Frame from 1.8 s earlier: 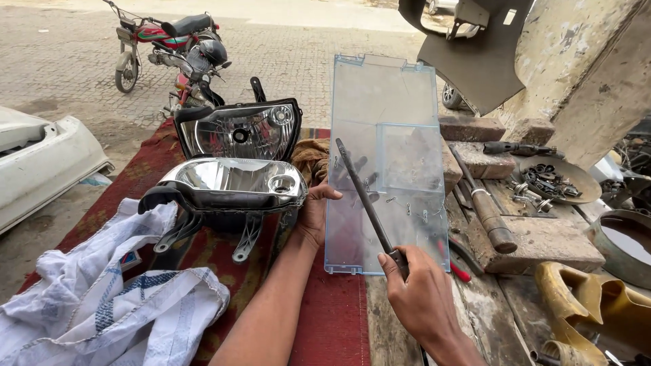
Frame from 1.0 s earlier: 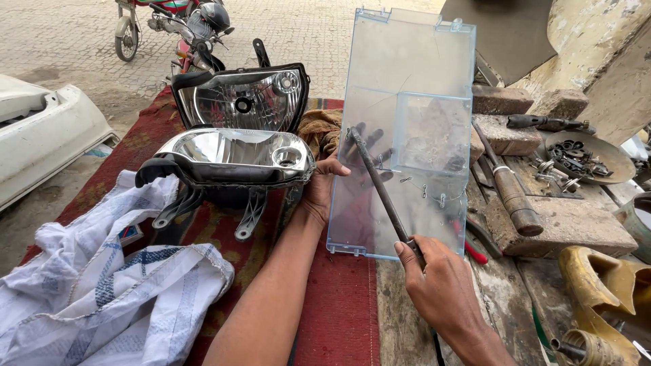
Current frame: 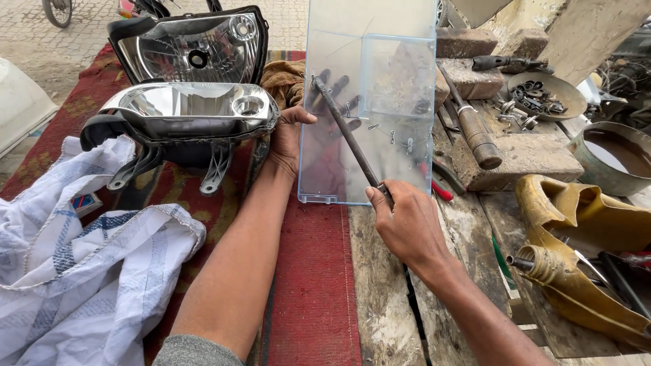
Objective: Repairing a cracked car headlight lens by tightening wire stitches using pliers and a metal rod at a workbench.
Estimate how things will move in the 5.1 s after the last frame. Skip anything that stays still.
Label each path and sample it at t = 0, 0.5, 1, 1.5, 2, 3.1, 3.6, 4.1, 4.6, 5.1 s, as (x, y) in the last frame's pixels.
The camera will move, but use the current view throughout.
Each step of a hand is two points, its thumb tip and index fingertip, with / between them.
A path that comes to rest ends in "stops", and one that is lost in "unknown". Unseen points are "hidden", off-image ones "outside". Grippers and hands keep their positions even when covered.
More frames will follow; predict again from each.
clear blue cracked plastic panel: (368, 77) (369, 77) (369, 79) (369, 79) (371, 80) (371, 85) (374, 86) (376, 89) (375, 91) (367, 96)
metal rod with tan wooden handle: (369, 175) (367, 177) (365, 180) (365, 169) (360, 173) (363, 171) (363, 172) (364, 176) (367, 175) (409, 135)
left hand: (321, 113)/(339, 74) (313, 119)/(324, 88) (328, 111)/(347, 73) (305, 118)/(318, 82) (299, 114)/(311, 82) (323, 126)/(339, 78) (314, 121)/(326, 82) (318, 124)/(331, 86) (317, 122)/(331, 87) (325, 119)/(347, 82)
right hand: (368, 189)/(377, 192) (367, 193)/(375, 195) (369, 201)/(377, 199) (370, 186)/(379, 187) (372, 187)/(374, 197) (373, 186)/(379, 194) (373, 187)/(380, 199) (374, 194)/(384, 208) (377, 192)/(389, 209) (408, 159)/(409, 176)

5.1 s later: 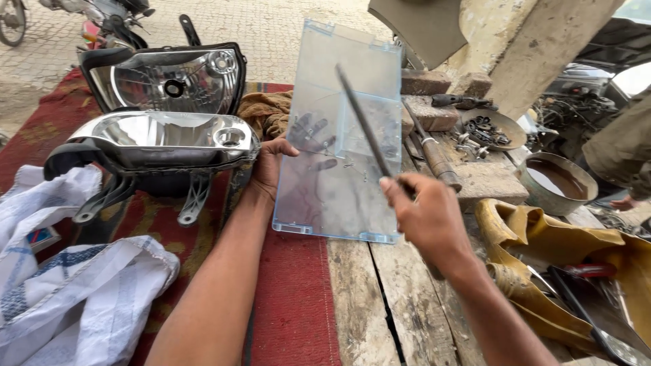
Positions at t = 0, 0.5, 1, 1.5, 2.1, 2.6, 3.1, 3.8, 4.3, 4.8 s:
clear blue cracked plastic panel: (343, 130) (349, 132) (347, 131) (348, 131) (344, 134) (346, 136) (343, 133) (357, 129) (328, 45) (212, 6)
metal rod with tan wooden handle: (384, 168) (447, 135) (446, 146) stops
metal rod with dark wooden handle and silver collar: (427, 140) (427, 140) (427, 140) (427, 138) (425, 111) (368, 204) (365, 211) (381, 213) (363, 166) (288, 129)
left hand: (305, 151)/(324, 117) (306, 150)/(325, 113) (307, 150)/(325, 113) (308, 151)/(327, 113) (308, 151)/(322, 113) (293, 145)/(303, 117) (293, 148)/(306, 120) (307, 152)/(313, 129) (284, 99)/(278, 32) (195, 63)/outside
right hand: (381, 187)/(383, 202) (458, 142)/(461, 147) (448, 141)/(460, 144) (424, 148)/(436, 150) (414, 127)/(420, 132) (364, 221)/(375, 225) (363, 230)/(372, 239) (380, 228)/(385, 235) (362, 187)/(369, 181) (283, 135)/(288, 123)

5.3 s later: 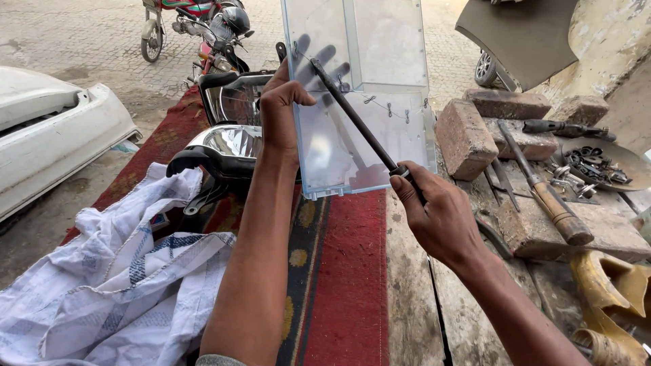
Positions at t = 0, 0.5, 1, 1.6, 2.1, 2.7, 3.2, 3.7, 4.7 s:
clear blue cracked plastic panel: (358, 63) (374, 65) (376, 69) (388, 73) (387, 75) (388, 79) (392, 79) stops
metal rod with dark wooden handle and silver collar: (397, 170) (411, 174) (415, 178) (421, 185) (422, 186) (423, 188) (430, 187) (425, 198) (427, 194)
left hand: (313, 98)/(309, 34) (326, 103)/(328, 45) (326, 107)/(334, 50) (333, 113)/(349, 55) (333, 112)/(350, 57) (335, 113)/(352, 59) (340, 115)/(357, 60) stops
right hand: (395, 182)/(395, 172) (407, 187)/(409, 190) (409, 196)/(410, 191) (416, 201)/(420, 195) (418, 200)/(423, 202) (418, 204)/(421, 203) (424, 200)/(430, 202) (419, 211)/(423, 217) (421, 207)/(426, 210)

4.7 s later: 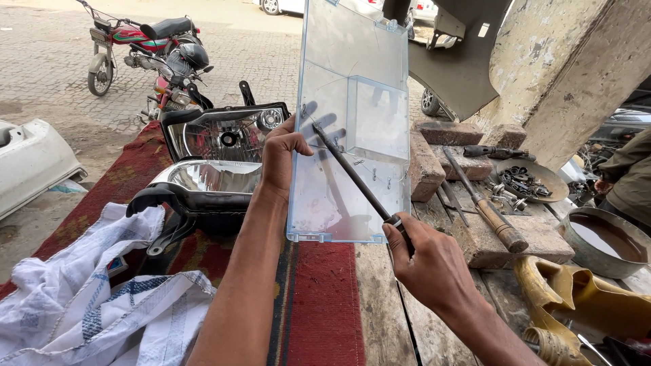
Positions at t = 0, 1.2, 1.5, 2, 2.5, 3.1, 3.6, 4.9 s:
clear blue cracked plastic panel: (352, 121) (358, 125) (362, 127) (372, 129) (377, 131) (376, 135) (361, 132) (381, 143)
metal rod with dark wooden handle and silver collar: (390, 220) (408, 199) (487, 159) (464, 179) (461, 180) (463, 183) (465, 191) (465, 191)
left hand: (308, 153)/(319, 104) (331, 164)/(342, 105) (332, 161)/(342, 105) (341, 166)/(351, 116) (348, 169)/(359, 115) (338, 163)/(351, 108) (322, 155)/(336, 108) (353, 174)/(366, 120)
right hand: (385, 232)/(390, 235) (402, 205)/(408, 202) (484, 166)/(486, 179) (460, 191)/(467, 187) (454, 196)/(463, 194) (460, 200)/(470, 198) (427, 182)/(418, 185) (432, 171)/(424, 175)

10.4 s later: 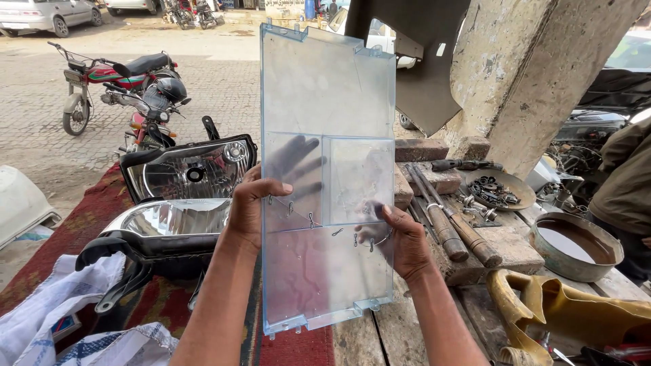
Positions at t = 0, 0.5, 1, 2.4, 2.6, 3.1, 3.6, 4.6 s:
left hand: (299, 183)/(310, 137) (299, 198)/(317, 137) (292, 199)/(312, 136) stops
right hand: (381, 209)/(369, 205) (389, 220)/(378, 210) stops

